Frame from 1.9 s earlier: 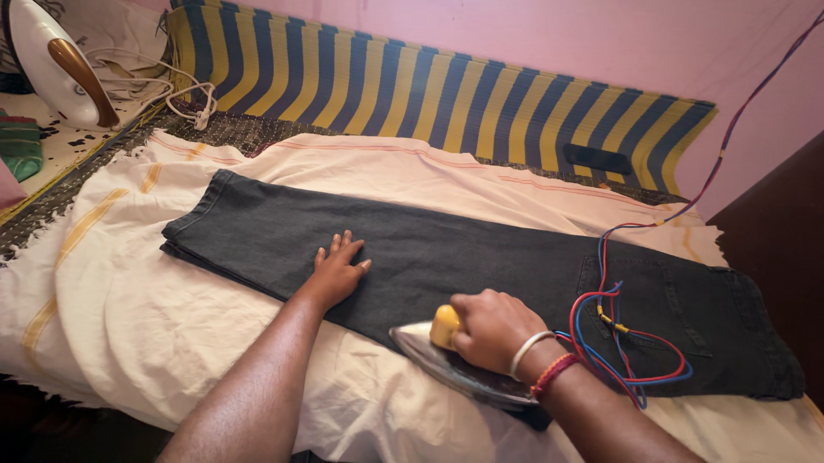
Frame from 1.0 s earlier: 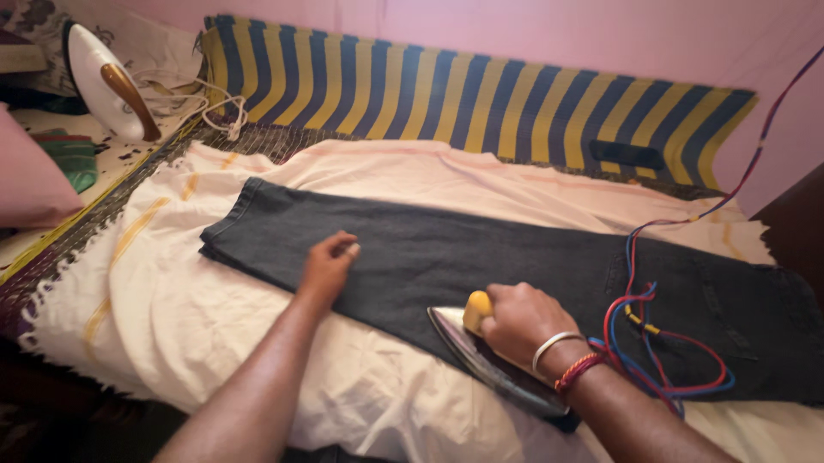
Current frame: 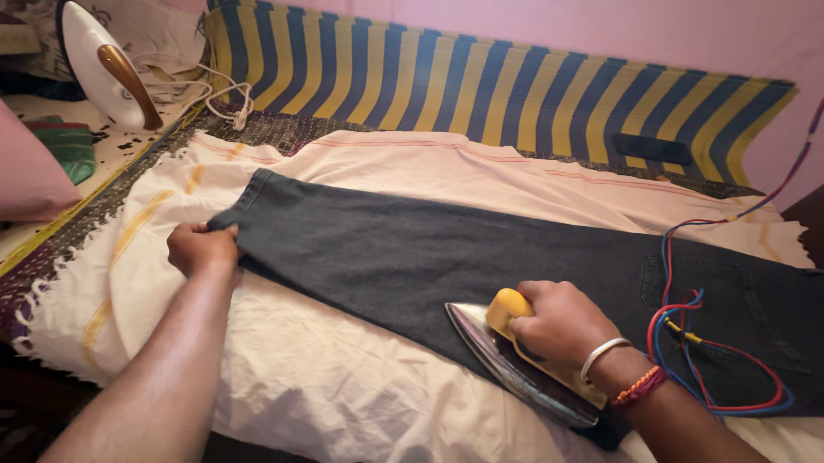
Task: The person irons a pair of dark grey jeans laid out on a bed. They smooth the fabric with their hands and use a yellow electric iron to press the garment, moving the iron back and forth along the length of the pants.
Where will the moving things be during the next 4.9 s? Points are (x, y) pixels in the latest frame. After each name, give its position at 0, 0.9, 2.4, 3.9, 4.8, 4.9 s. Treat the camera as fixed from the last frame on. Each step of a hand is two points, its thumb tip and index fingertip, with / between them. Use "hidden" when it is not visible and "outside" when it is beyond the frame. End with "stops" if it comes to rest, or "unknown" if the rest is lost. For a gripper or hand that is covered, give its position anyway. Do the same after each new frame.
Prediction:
yellow-handled electric iron: (521, 358) (496, 351) (498, 366) (536, 379) (536, 373) (534, 371)
dark grey jeans: (534, 270) (528, 264) (550, 276) stops
left hand: (235, 229)/(217, 233) (225, 233)/(212, 230) (347, 294)/(324, 265) outside/(402, 366) (410, 445)/(397, 444) (410, 453)/(397, 448)
right hand: (518, 322)/(520, 308) (489, 321)/(492, 309) (490, 330)/(491, 318) (524, 340)/(526, 323) (525, 334)/(524, 315) (525, 335)/(524, 314)

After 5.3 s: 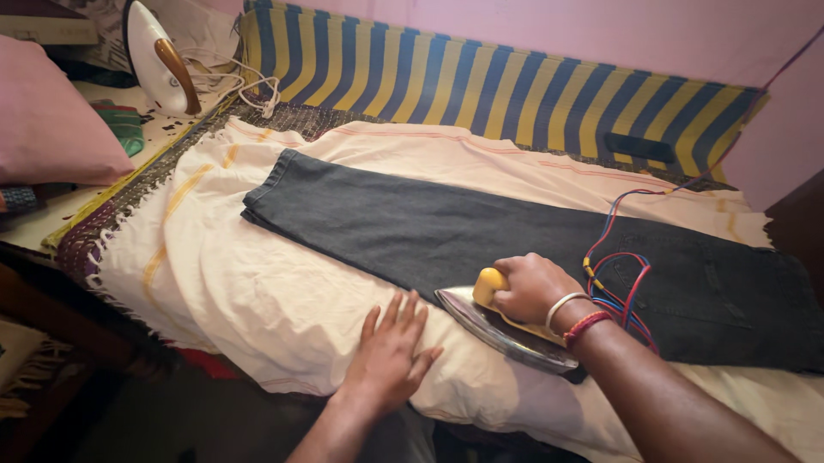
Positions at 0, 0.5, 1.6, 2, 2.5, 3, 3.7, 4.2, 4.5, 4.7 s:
yellow-handled electric iron: (506, 324) (496, 312) (503, 307) (498, 307) (499, 302) (497, 302) (480, 299) (450, 287) (422, 276) (413, 273)
dark grey jeans: (534, 252) (534, 252) (534, 252) (538, 241) (543, 239) (543, 241) (532, 242) (525, 242) (518, 240) (513, 237)
left hand: (436, 343)/(419, 300) (433, 348)/(419, 313) (353, 243)/(349, 254) (365, 250)/(343, 256) (368, 237)/(356, 231) (336, 219)/(327, 206) (278, 207)/(290, 198) (279, 204)/(281, 197) (266, 204)/(280, 199) (263, 201)/(283, 196)
right hand: (500, 294)/(497, 278) (488, 284)/(489, 272) (496, 276)/(494, 266) (493, 274)/(493, 265) (497, 272)/(495, 263) (496, 275)/(491, 267) (475, 276)/(476, 268) (446, 259)/(446, 258) (413, 248)/(417, 249) (403, 245)/(408, 246)

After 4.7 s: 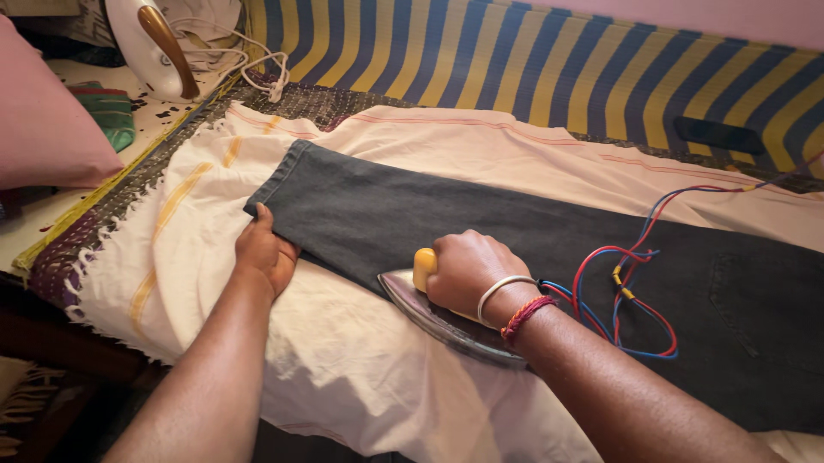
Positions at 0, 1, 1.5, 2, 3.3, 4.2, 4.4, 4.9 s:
yellow-handled electric iron: (451, 313) (370, 270) (348, 256) (320, 240) (370, 261) (315, 241) stops
dark grey jeans: (566, 255) (508, 241) (487, 231) (465, 221) (465, 213) (461, 220) (464, 221) (467, 223)
left hand: (257, 205)/(282, 197) (248, 202)/(243, 199) (243, 201)/(236, 202) (222, 204)/(223, 194) (238, 200)/(223, 204) (241, 202)/(228, 193) stops
right hand: (439, 276)/(443, 275) (355, 237)/(364, 233) (331, 225)/(340, 220) (298, 212)/(312, 203) (349, 220)/(364, 220) (292, 209)/(308, 205) stops

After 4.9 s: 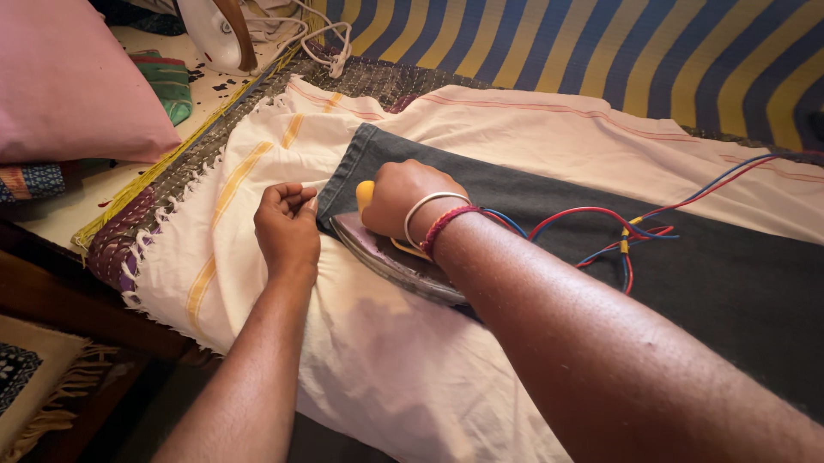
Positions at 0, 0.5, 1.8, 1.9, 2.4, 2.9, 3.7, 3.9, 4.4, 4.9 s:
yellow-handled electric iron: (395, 251) (396, 252) (392, 253) (391, 254) (392, 254) (394, 255) (407, 261) (429, 274) (488, 311) (630, 377)
dark grey jeans: (599, 251) (600, 253) (603, 254) (602, 255) (601, 254) (603, 256) (610, 252) (617, 257) (667, 280) (729, 303)
left hand: (314, 199)/(302, 187) (312, 202)/(300, 189) (320, 203)/(304, 191) (319, 203)/(304, 191) (319, 204)/(303, 192) (319, 204)/(303, 192) (321, 208)/(307, 195) (322, 206)/(308, 192) (301, 203)/(295, 183) (479, 260)/(452, 228)
right hand: (373, 213)/(389, 206) (376, 214)/(391, 210) (374, 217)/(388, 210) (374, 218)/(388, 209) (375, 220)/(388, 211) (375, 218)/(389, 212) (389, 228)/(404, 224) (411, 233)/(424, 230) (478, 276)/(488, 267) (623, 332)/(621, 321)

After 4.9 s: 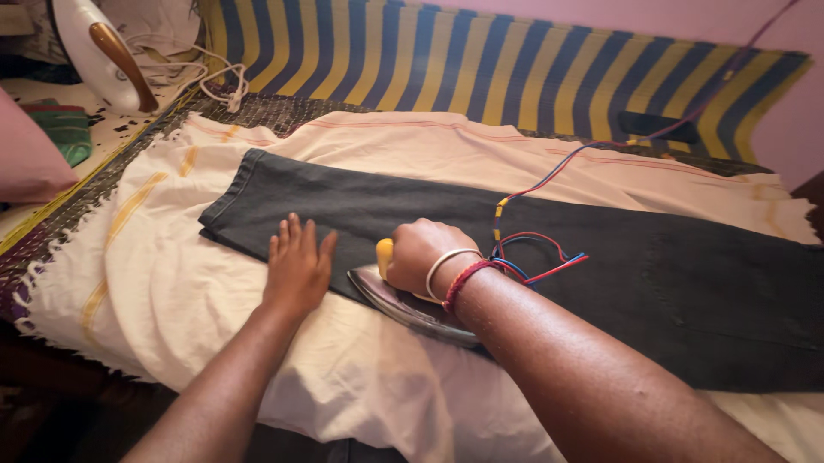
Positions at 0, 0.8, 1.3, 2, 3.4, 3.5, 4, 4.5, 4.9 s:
yellow-handled electric iron: (409, 298) (509, 341) (526, 348) (497, 340) (528, 363) (530, 363) (517, 356) (481, 343) (464, 338)
left hand: (331, 243)/(311, 221) (374, 269)/(348, 240) (383, 301)/(365, 289) (355, 305)/(361, 283) (371, 300)/(362, 301) (370, 299)/(361, 301) (355, 295)/(361, 295) (350, 301)/(359, 286) (348, 305)/(357, 284)
right hand: (394, 265)/(406, 262) (501, 299)/(508, 298) (500, 317)/(520, 302) (460, 302)/(486, 298) (490, 317)/(518, 316) (491, 317)/(518, 314) (478, 314)/(506, 310) (442, 306)/(472, 303) (423, 303)/(455, 298)

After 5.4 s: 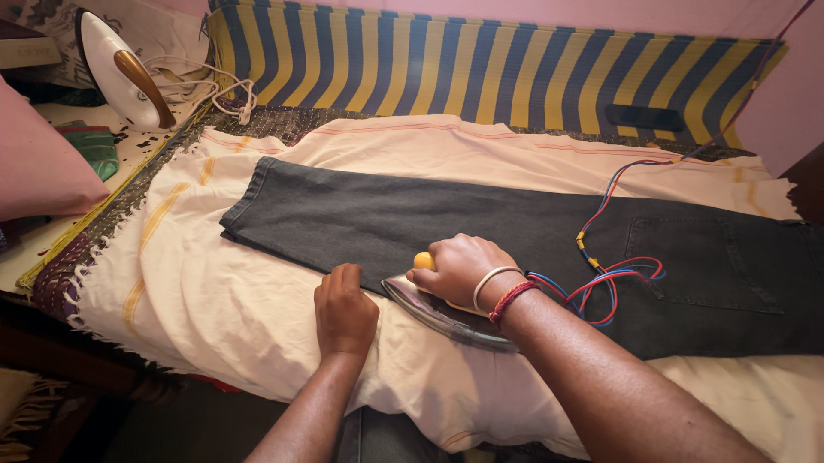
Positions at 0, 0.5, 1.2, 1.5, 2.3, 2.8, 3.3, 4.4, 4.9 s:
yellow-handled electric iron: (445, 307) (433, 303) (432, 304) (462, 318) (502, 288) (458, 234) (495, 273) (498, 240) (520, 249)
left hand: (353, 289)/(359, 273) (346, 291)/(348, 264) (354, 282)/(345, 261) (378, 281)/(352, 272) (382, 288)/(359, 274) (378, 285)/(358, 273) (377, 289)/(355, 272) (459, 248)/(430, 224) (457, 247)/(428, 222)
right hand: (410, 276)/(440, 275) (396, 272)/(427, 271) (396, 271)/(424, 271) (427, 279)/(453, 281) (479, 229)/(504, 240) (431, 189)/(456, 199) (462, 224)/(489, 229) (492, 200)/(506, 197) (525, 231)/(522, 219)

